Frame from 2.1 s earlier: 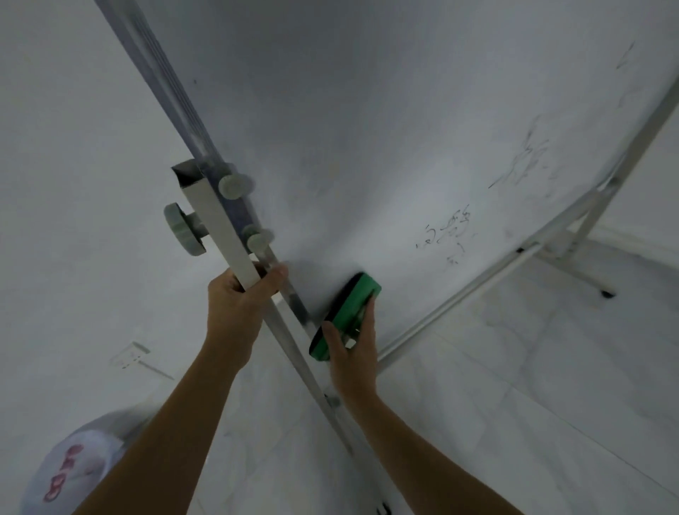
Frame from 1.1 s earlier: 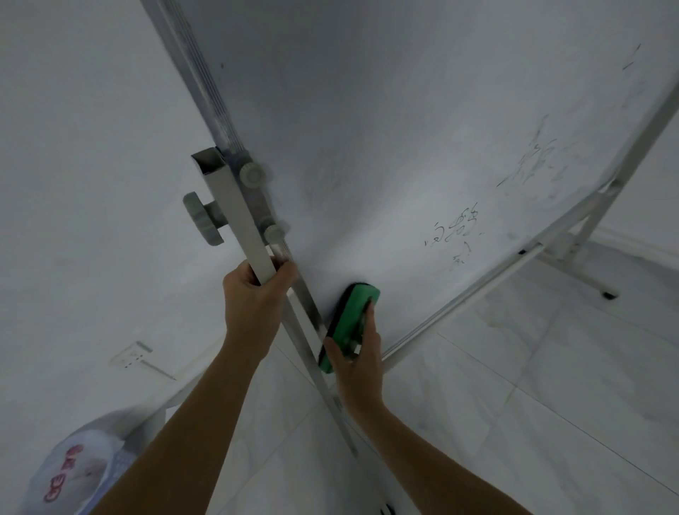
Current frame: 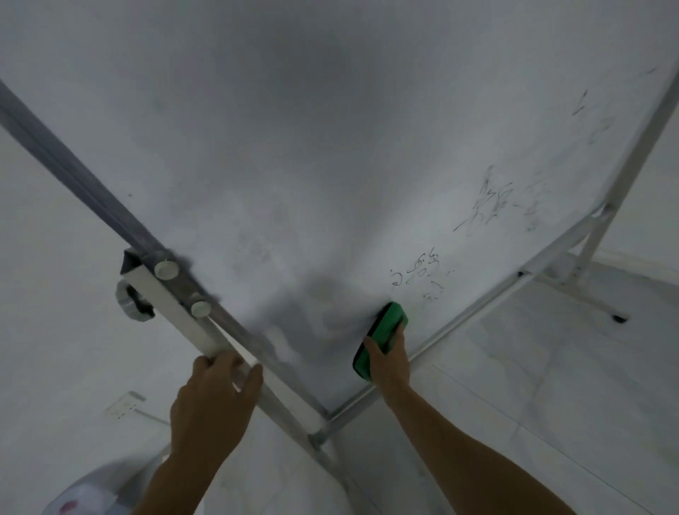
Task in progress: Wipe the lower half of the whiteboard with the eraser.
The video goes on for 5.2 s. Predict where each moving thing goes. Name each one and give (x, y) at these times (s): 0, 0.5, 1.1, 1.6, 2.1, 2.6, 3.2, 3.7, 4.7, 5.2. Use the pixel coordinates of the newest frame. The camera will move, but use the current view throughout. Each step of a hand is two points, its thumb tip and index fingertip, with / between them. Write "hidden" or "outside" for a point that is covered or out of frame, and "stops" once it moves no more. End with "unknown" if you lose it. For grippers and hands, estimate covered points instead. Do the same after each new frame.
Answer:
green whiteboard eraser: (380, 339) (399, 327) (384, 312) (380, 295) (393, 275) (392, 259) (401, 278) (385, 301) (388, 310) (374, 322)
left hand: (259, 361)/(246, 365) (354, 277)/(350, 248) (326, 270)/(330, 244) (327, 251)/(327, 229) (355, 229)/(354, 213) (355, 225)/(351, 208) (349, 222)/(351, 204) (333, 221)/(338, 200) (347, 233)/(346, 219) (334, 235)/(331, 223)
right hand: (364, 335)/(401, 319) (382, 327)/(418, 306) (368, 317)/(405, 291) (367, 294)/(403, 280) (380, 273)/(413, 264) (378, 262)/(414, 248) (388, 275)/(422, 267) (370, 302)/(401, 285) (383, 298)/(392, 304) (369, 309)/(376, 317)

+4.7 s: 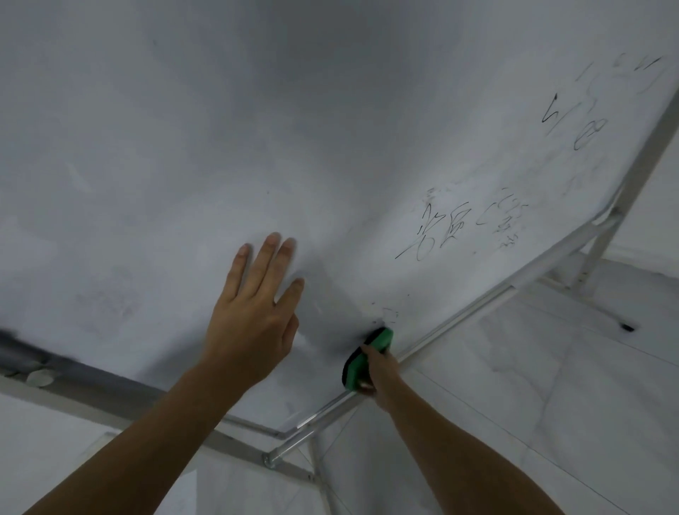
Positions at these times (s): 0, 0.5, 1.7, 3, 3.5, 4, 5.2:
green whiteboard eraser: (366, 358) (351, 372) (374, 333) (341, 340) (338, 342) (316, 345) (355, 254)
left hand: (292, 301)/(294, 277) (277, 301)/(278, 279) (255, 304)/(262, 285) (249, 302)/(251, 278) (240, 295)/(243, 271) (236, 285)/(238, 266) (313, 74)/(319, 48)
right hand: (359, 346)/(372, 348) (345, 358)/(354, 363) (376, 314)/(369, 323) (336, 331)/(357, 330) (336, 328)/(342, 337) (301, 341)/(334, 328) (336, 274)/(373, 235)

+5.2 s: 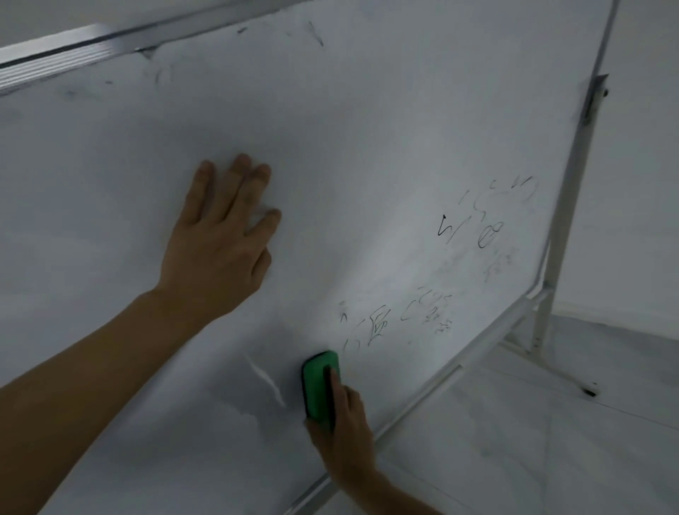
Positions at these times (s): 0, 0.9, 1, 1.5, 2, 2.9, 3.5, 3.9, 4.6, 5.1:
green whiteboard eraser: (320, 391) (341, 326) (349, 324) (357, 322) (323, 337) (292, 372) (313, 339) (305, 368) (336, 291) (333, 280)
left hand: (258, 232)/(262, 206) (242, 211)/(246, 189) (242, 181)/(247, 157) (266, 66)/(254, 3) (258, 74)/(251, 8) (229, 254)/(238, 231) (206, 276)/(215, 257) (214, 282)/(222, 262) (223, 283)/(232, 266) (253, 262)/(260, 245)
right hand: (302, 418)/(338, 366) (325, 349)/(352, 306) (338, 344)/(361, 302) (343, 334)/(371, 295) (308, 343)/(346, 314) (277, 382)/(308, 345) (300, 353)/(327, 319) (300, 391)/(309, 345) (318, 298)/(358, 279) (314, 290)/(351, 269)

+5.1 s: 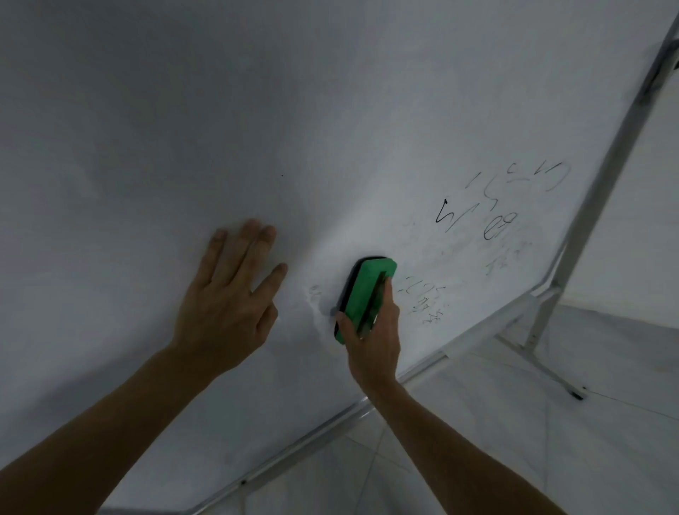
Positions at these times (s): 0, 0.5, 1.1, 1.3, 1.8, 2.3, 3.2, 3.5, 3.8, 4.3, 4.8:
green whiteboard eraser: (365, 298) (443, 278) (420, 271) (355, 345) (360, 346) (367, 336) (424, 281) (373, 328) (397, 295) (417, 290) (437, 288)
left hand: (264, 285)/(272, 258) (300, 260)/(303, 236) (318, 244)/(323, 224) (320, 242)/(325, 218) (320, 241)/(324, 218) (326, 234)/(328, 213) (342, 228)/(350, 213) (342, 232)/(350, 217) (347, 228)/(354, 216) (348, 231)/(355, 220) (365, 232)/(371, 220)
right hand: (340, 312)/(387, 282) (429, 274)/(467, 272) (403, 270)/(444, 265) (336, 353)/(372, 318) (345, 348)/(382, 323) (357, 329)/(381, 322) (416, 271)/(438, 277) (366, 312)/(381, 318) (385, 291)/(415, 293) (411, 283)/(432, 289) (430, 277)/(445, 285)

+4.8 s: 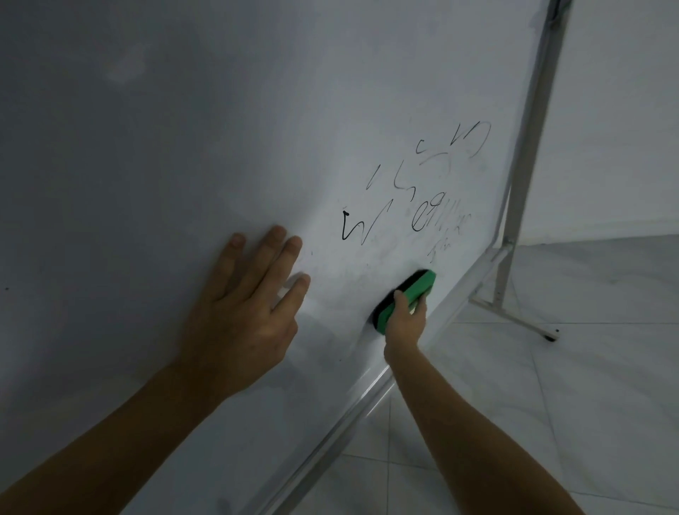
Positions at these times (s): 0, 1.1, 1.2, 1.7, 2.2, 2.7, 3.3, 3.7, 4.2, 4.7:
green whiteboard eraser: (403, 301) (386, 309) (346, 358) (364, 221) (376, 238) (394, 167) (394, 169) (390, 183) (400, 205) (422, 199)
left hand: (287, 294)/(292, 269) (278, 301)/(283, 274) (276, 304)/(282, 279) (191, 270)/(206, 246) (181, 249)/(195, 221) (170, 250)/(182, 227) (178, 258)/(185, 240) (199, 239)/(207, 222) (279, 144)/(277, 125) (275, 144)/(282, 117)
right hand: (393, 292)/(411, 292) (376, 301)/(394, 303) (335, 354)/(355, 353) (341, 225)/(391, 204) (357, 230)/(403, 215) (368, 166)/(423, 140) (372, 172)/(427, 144) (368, 180)/(420, 152) (382, 201)/(426, 180) (407, 192)/(446, 179)

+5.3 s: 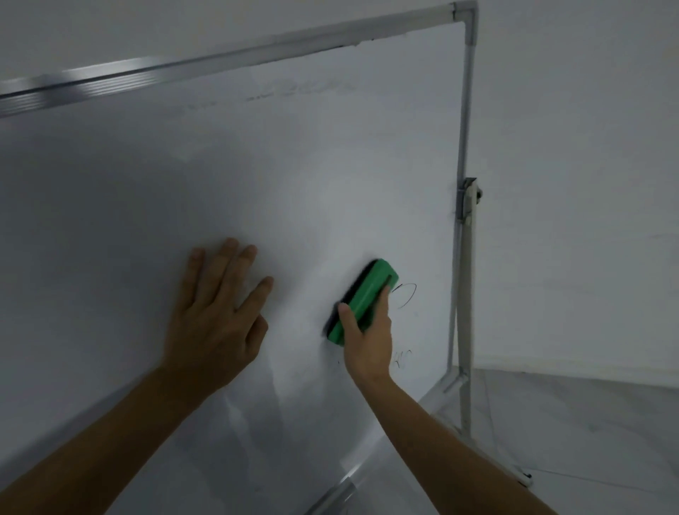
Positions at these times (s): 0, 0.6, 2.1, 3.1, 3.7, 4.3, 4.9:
green whiteboard eraser: (362, 302) (378, 268) (388, 337) (331, 347) (377, 324) (408, 342) (395, 366)
left hand: (246, 297)/(255, 273) (249, 294)/(257, 266) (252, 293)/(260, 263) (241, 291)/(253, 261) (258, 306)/(269, 277) (306, 326)/(317, 302) (303, 326)/(314, 303)
right hand: (345, 305)/(386, 287) (360, 274)/(398, 252) (374, 335)/(406, 328) (309, 360)/(347, 328) (360, 330)/(395, 308) (399, 338)/(422, 335) (389, 359)/(408, 360)

